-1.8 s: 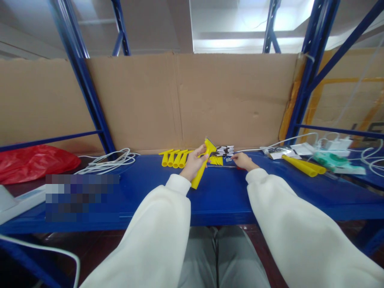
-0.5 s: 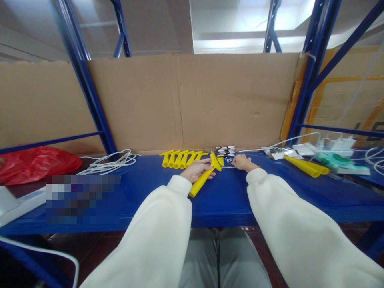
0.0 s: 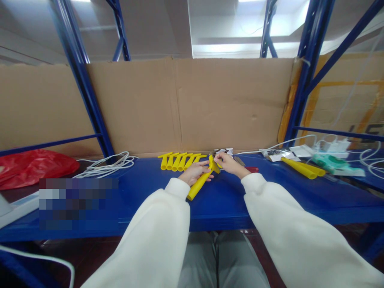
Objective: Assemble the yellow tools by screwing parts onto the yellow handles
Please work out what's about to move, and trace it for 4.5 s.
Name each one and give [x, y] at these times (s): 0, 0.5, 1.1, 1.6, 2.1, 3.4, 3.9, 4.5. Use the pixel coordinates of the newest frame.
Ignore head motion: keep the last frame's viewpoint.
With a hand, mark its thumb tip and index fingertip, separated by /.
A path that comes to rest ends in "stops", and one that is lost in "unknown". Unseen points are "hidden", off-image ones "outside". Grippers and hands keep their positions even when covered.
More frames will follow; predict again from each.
yellow T-shaped scraper handle: [202, 179] [203, 180] [202, 178] [197, 172] stops
red-handled screwdriver: [251, 170] [251, 170] [251, 170] [251, 170] [238, 169] [238, 163] stops
left hand: [211, 171]/[212, 160] [212, 170]/[211, 160] [213, 168]/[211, 158] [202, 161]/[197, 152] [201, 163]/[196, 154] [201, 166]/[198, 157] stops
right hand: [214, 158]/[216, 161] [212, 160]/[216, 162] [212, 158]/[216, 156] [232, 157]/[234, 158] [235, 173]/[237, 171] [236, 165]/[239, 165] stops

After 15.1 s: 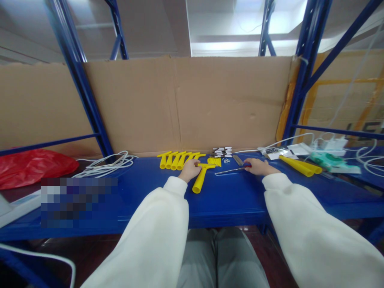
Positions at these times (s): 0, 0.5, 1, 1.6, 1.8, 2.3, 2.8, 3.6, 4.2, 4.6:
yellow T-shaped scraper handle: [201, 176] [202, 178] [202, 178] [202, 178] [202, 178] [202, 178] [202, 178] [202, 178] [202, 178] [202, 167]
red-handled screwdriver: [244, 168] [245, 167] [243, 166] [256, 167] stops
black and white card sleeve: hidden hidden hidden [222, 150] [222, 150] [221, 152] [221, 147] [235, 138] [230, 145] [229, 145]
left hand: [200, 166]/[203, 162] [205, 170]/[207, 170] [204, 167]/[207, 168] [199, 163]/[203, 164] [201, 164]/[204, 165] [202, 165]/[206, 166] [201, 164]/[205, 165] [194, 160]/[198, 161] [208, 173]/[201, 178] [205, 163]/[205, 167]
right hand: [246, 167]/[241, 165] [248, 167]/[243, 167] [246, 166]/[241, 163] [229, 153]/[228, 146] [226, 146]/[227, 143] [223, 149]/[227, 148] [227, 141]/[225, 141] [238, 141]/[243, 144] stops

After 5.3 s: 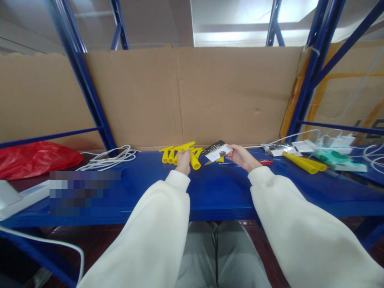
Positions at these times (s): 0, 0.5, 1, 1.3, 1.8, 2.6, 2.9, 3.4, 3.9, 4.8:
yellow T-shaped scraper handle: [191, 156] [187, 154] [191, 151] [192, 152] [211, 159] [220, 170] [223, 169] [223, 168] [219, 167] [217, 165]
black and white card sleeve: [216, 151] [214, 154] [207, 154] [207, 153] [205, 152] [207, 152] [210, 149] [212, 148] [208, 150] [203, 148]
left hand: [190, 150]/[190, 146] [188, 149]/[186, 147] [197, 148]/[196, 146] [198, 148]/[198, 146] [197, 150]/[195, 146] [198, 148]/[204, 149] [194, 142]/[203, 147] [207, 151]/[207, 150] [203, 153]/[200, 148] [198, 153]/[194, 148]
right hand: [225, 146]/[225, 146] [221, 148]/[221, 148] [216, 152]/[218, 151] [215, 150]/[219, 151] [214, 151]/[217, 152] [215, 149]/[219, 152] [218, 147]/[221, 149] [220, 145]/[223, 149] [216, 150]/[220, 147] [211, 166]/[207, 151]

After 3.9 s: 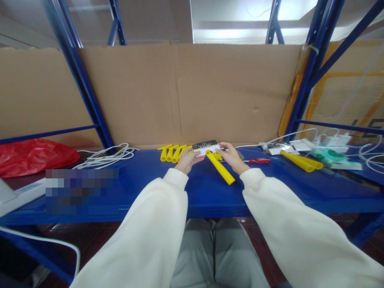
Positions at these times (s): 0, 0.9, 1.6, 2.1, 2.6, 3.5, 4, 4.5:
yellow T-shaped scraper handle: [217, 165] [215, 163] [236, 150] [286, 159] [295, 158] stops
black and white card sleeve: [206, 148] [202, 146] [224, 133] [275, 150] [273, 149] stops
right hand: [214, 148]/[219, 145] [209, 164]/[206, 149] [228, 148]/[229, 134] [274, 153]/[275, 146] [277, 152]/[274, 153] [275, 157]/[270, 154] stops

